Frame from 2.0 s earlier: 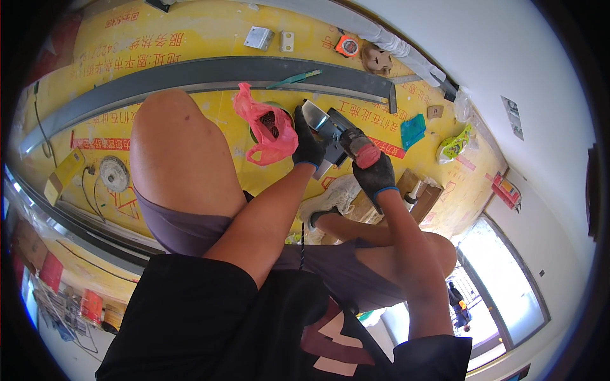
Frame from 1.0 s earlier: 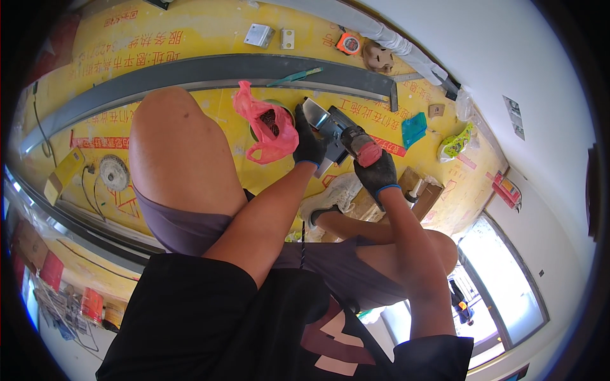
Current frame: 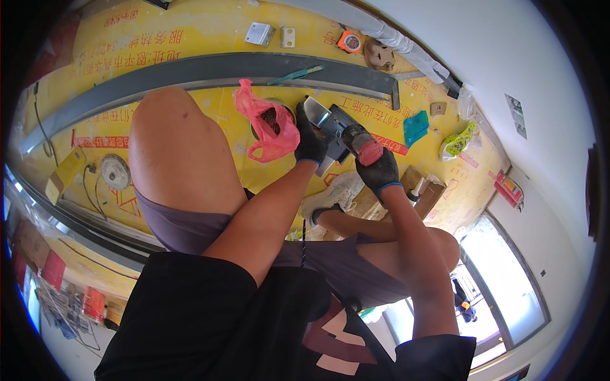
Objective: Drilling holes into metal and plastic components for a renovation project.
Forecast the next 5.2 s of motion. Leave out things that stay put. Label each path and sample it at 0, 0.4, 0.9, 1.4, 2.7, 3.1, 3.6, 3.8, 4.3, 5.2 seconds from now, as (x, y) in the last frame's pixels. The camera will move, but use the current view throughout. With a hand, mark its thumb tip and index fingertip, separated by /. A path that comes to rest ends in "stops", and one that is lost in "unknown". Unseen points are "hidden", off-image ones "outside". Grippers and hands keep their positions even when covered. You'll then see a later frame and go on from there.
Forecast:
cordless drill with red back cap: (363, 147) (362, 146) (361, 148) (362, 148) (359, 147) (362, 147) (362, 141) (363, 139) (420, 167) (413, 136)
left hand: (333, 135)/(300, 104) (332, 134)/(298, 104) (331, 133)/(296, 104) (332, 135)/(299, 104) (331, 136)/(298, 105) (333, 131)/(300, 103) (329, 127)/(298, 100) (333, 131)/(300, 101) (331, 133)/(299, 100) (316, 117)/(312, 118)
right hand: (358, 156)/(359, 151) (358, 157)/(360, 152) (357, 159)/(360, 154) (359, 158)/(362, 154) (356, 154)/(358, 151) (359, 156)/(365, 152) (359, 150)/(363, 145) (363, 149)/(366, 144) (397, 176)/(404, 159) (392, 151)/(396, 131)

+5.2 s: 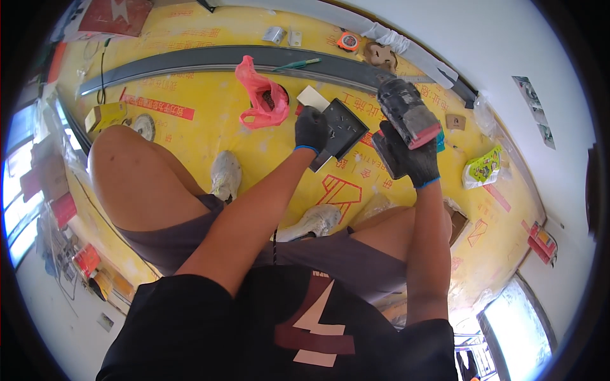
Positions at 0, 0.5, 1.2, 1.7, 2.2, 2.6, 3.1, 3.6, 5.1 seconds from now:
cordless drill with red back cap: (408, 116) (374, 141) (375, 164) (379, 158) (379, 160) (366, 150) (361, 144) (359, 141) (353, 146)
small brass screw: hidden hidden (330, 130) (335, 134) (346, 132) hidden hidden hidden hidden
left hand: (323, 115)/(319, 116) (317, 123)/(324, 121) (320, 120)/(325, 118) (331, 124)/(335, 122) (338, 126)/(343, 125) (336, 127)/(348, 123) (336, 126)/(348, 121) (337, 127)/(349, 123) (329, 132)/(314, 101)
right hand: (384, 132)/(389, 112) (364, 156)/(361, 141) (390, 153)/(363, 152) (368, 175)/(360, 157) (370, 176)/(370, 161) (362, 162)/(365, 153) (361, 158)/(367, 149) (359, 155)/(363, 148) (352, 159)/(356, 154)

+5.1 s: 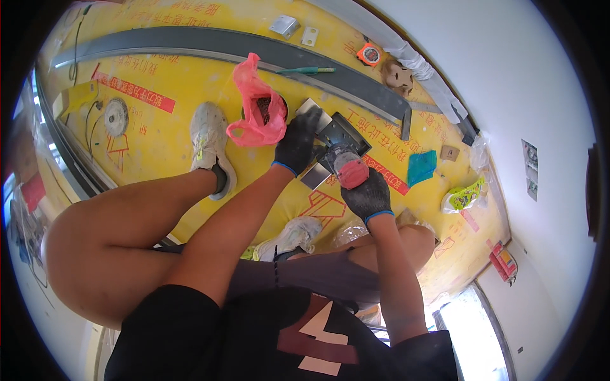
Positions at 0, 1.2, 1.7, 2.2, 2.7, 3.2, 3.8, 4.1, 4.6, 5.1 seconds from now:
cordless drill with red back cap: (348, 167) (353, 165) (347, 163) (342, 172) (338, 175) (339, 176) (340, 177) stops
left hand: (323, 144)/(314, 109) (326, 138)/(332, 113) (326, 138)/(332, 116) (325, 140)/(331, 121) stops
right hand: (345, 182)/(349, 175) (347, 174)/(349, 169) (344, 177)/(348, 173) (337, 185)/(342, 182) (332, 184)/(338, 183) (331, 186)/(340, 187) (333, 186)/(341, 187) (332, 187)/(341, 188) stops

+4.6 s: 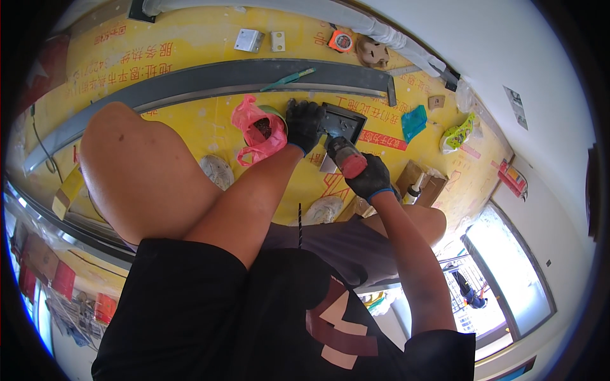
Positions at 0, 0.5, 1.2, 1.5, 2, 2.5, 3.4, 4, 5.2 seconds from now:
cordless drill with red back cap: (348, 159) (350, 156) (355, 160) (353, 160) (349, 160) (351, 158) (359, 147) (419, 158) (387, 172)
left hand: (321, 128)/(323, 111) (322, 126)/(323, 110) (328, 127)/(330, 109) (323, 126)/(326, 109) (321, 126)/(324, 111) (323, 124)/(325, 110) (322, 123)/(324, 104) (300, 160)/(300, 151) (335, 138)/(336, 136)
right hand: (343, 170)/(351, 167) (345, 168)/(354, 166) (352, 168)/(355, 166) (349, 170)/(351, 164) (347, 169)/(350, 167) (346, 168)/(354, 166) (362, 155)/(365, 148) (404, 170)/(411, 150) (379, 187)/(382, 170)

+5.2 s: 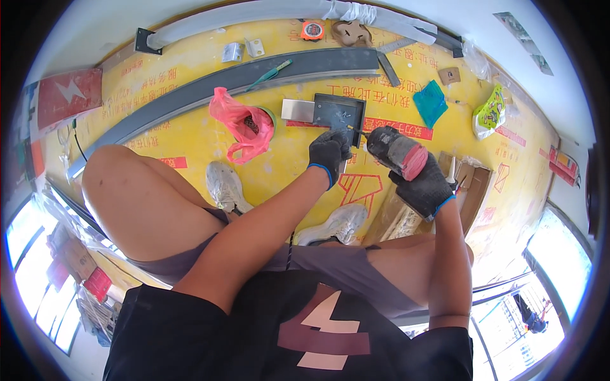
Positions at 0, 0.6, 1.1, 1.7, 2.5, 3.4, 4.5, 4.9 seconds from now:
cordless drill with red back cap: (398, 154) (393, 156) (401, 151) (378, 147) (368, 147) (370, 141) stops
left hand: (341, 134)/(343, 133) (326, 122)/(334, 130) (335, 123)/(338, 132) (336, 123)/(343, 120) (337, 128)/(335, 129) (328, 130)/(331, 132) (322, 133)/(324, 132) (325, 135)/(305, 107)
right hand: (392, 174)/(393, 153) (386, 179)/(386, 153) (386, 173)/(383, 163) (371, 161)/(371, 151) (364, 161)/(366, 155) (363, 155)/(364, 146) (369, 153)/(371, 143) (367, 152)/(366, 141)

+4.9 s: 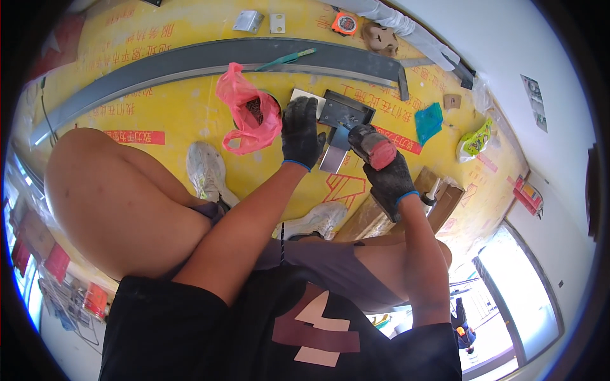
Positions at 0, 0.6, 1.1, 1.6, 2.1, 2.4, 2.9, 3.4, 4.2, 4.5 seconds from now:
left hand: (323, 132)/(312, 101) (326, 124)/(325, 94) (325, 122)/(325, 95) unknown
right hand: (367, 160)/(367, 149) (366, 163)/(366, 156) (366, 163)/(366, 155) (365, 164)/(365, 153) (366, 162)/(367, 152) (364, 157)/(366, 148) (365, 151)/(363, 136) (363, 151)/(360, 133) (363, 155)/(363, 144) (362, 154)/(364, 138)

